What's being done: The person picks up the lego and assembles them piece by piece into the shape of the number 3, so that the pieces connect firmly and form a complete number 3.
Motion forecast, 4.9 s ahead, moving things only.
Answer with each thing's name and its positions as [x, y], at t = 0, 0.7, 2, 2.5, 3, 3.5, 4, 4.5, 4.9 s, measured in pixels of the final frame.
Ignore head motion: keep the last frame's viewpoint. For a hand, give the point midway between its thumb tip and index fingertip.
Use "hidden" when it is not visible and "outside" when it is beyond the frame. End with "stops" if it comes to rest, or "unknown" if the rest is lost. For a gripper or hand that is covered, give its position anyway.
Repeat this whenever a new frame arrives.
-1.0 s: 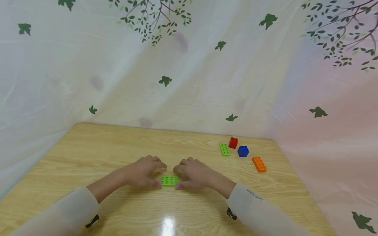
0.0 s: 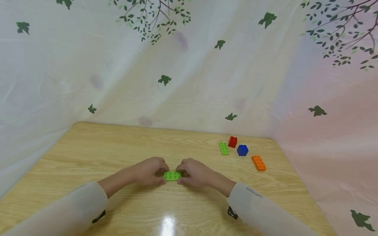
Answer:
green flat lego plate: [172, 176] [182, 170] [191, 169] [191, 169] [190, 171] stops
left hand: [168, 178] [176, 173] [186, 170] [186, 171] stops
right hand: [177, 177] [187, 172] [196, 171] [195, 171] [194, 173] [195, 173] [195, 173] [203, 164] [216, 154]

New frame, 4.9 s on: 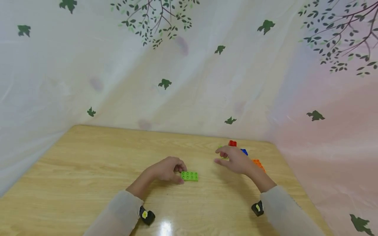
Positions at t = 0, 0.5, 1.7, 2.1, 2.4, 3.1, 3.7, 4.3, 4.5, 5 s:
blue square lego brick: [244, 151] [244, 151] [244, 151] [243, 154] [244, 155] [241, 153] [234, 155] [222, 158] [218, 161] [210, 165]
right hand: [216, 157] [233, 149] [242, 151] [242, 155] [243, 155] [241, 152] [232, 155] [221, 159] [217, 162] [209, 166]

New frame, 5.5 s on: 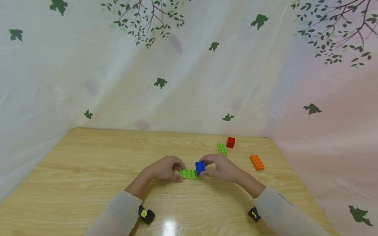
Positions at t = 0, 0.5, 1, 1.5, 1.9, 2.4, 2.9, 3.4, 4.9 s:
blue square lego brick: [200, 168] [196, 170] [197, 166] [195, 169] stops
right hand: [200, 169] [197, 171] [197, 166] [195, 170] stops

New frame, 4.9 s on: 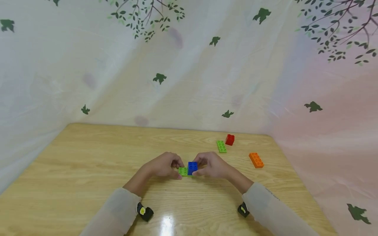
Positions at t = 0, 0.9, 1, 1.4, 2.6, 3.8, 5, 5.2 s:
orange long lego brick: [256, 160] [256, 160] [256, 160] [256, 160] [256, 160] [256, 160] [249, 157] [245, 156]
right hand: [193, 170] [193, 171] [193, 170] [194, 170] [222, 160] [253, 155] [246, 157] [242, 156]

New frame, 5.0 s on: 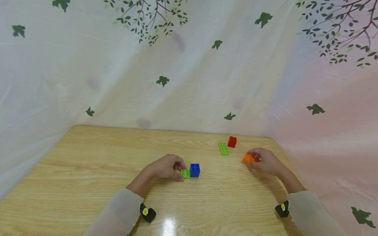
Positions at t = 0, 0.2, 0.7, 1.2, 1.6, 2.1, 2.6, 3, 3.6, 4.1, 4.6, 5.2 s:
orange long lego brick: [251, 159] [248, 158] [238, 156] [229, 157] [220, 158] [209, 161] [198, 164] [194, 165] stops
right hand: [248, 159] [244, 158] [235, 157] [226, 157] [218, 159] [207, 162] [196, 166] [193, 167] [191, 167] [190, 167] [192, 167] [195, 167]

